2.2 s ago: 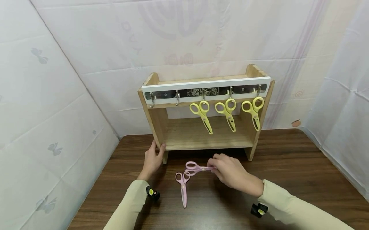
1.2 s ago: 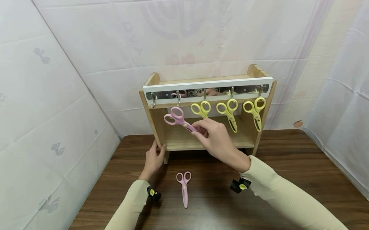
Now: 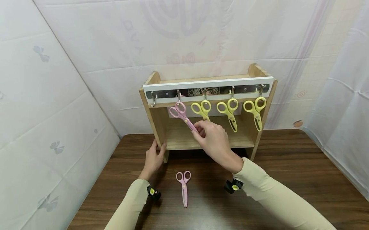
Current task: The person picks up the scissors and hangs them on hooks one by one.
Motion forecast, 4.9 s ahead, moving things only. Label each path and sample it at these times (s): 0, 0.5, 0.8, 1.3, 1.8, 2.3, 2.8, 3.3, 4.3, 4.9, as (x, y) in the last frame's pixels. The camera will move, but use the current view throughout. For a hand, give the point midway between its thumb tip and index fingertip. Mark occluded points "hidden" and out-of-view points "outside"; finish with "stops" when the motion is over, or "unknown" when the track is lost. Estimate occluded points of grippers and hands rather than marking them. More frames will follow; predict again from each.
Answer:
right hand: (188, 130) (185, 131) (184, 131) (183, 131) (183, 131) (185, 136) (181, 161) (177, 179) (178, 194) (182, 195)

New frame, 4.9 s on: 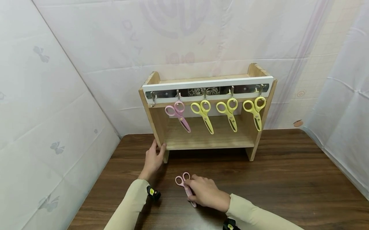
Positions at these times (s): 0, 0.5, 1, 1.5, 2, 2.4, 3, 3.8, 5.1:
pink scissors: (186, 187) (197, 185) (198, 185) (198, 182) (198, 182) (197, 179) (182, 155) (162, 132) (160, 120)
right hand: (182, 195) (199, 193) (202, 191) (204, 188) (204, 188) (203, 182) (189, 156) (167, 136) (163, 129)

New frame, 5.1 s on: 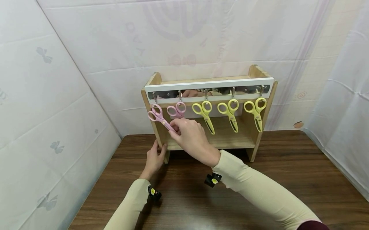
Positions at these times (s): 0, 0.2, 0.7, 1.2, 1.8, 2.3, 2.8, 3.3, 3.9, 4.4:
left hand: (160, 142) (161, 142) (160, 142) (161, 142) (160, 142) (161, 142) (160, 142) (160, 142) (157, 146) (168, 154)
right hand: (165, 129) (165, 131) (162, 132) (162, 132) (162, 132) (161, 131) (162, 131) (162, 132) (179, 151) (203, 160)

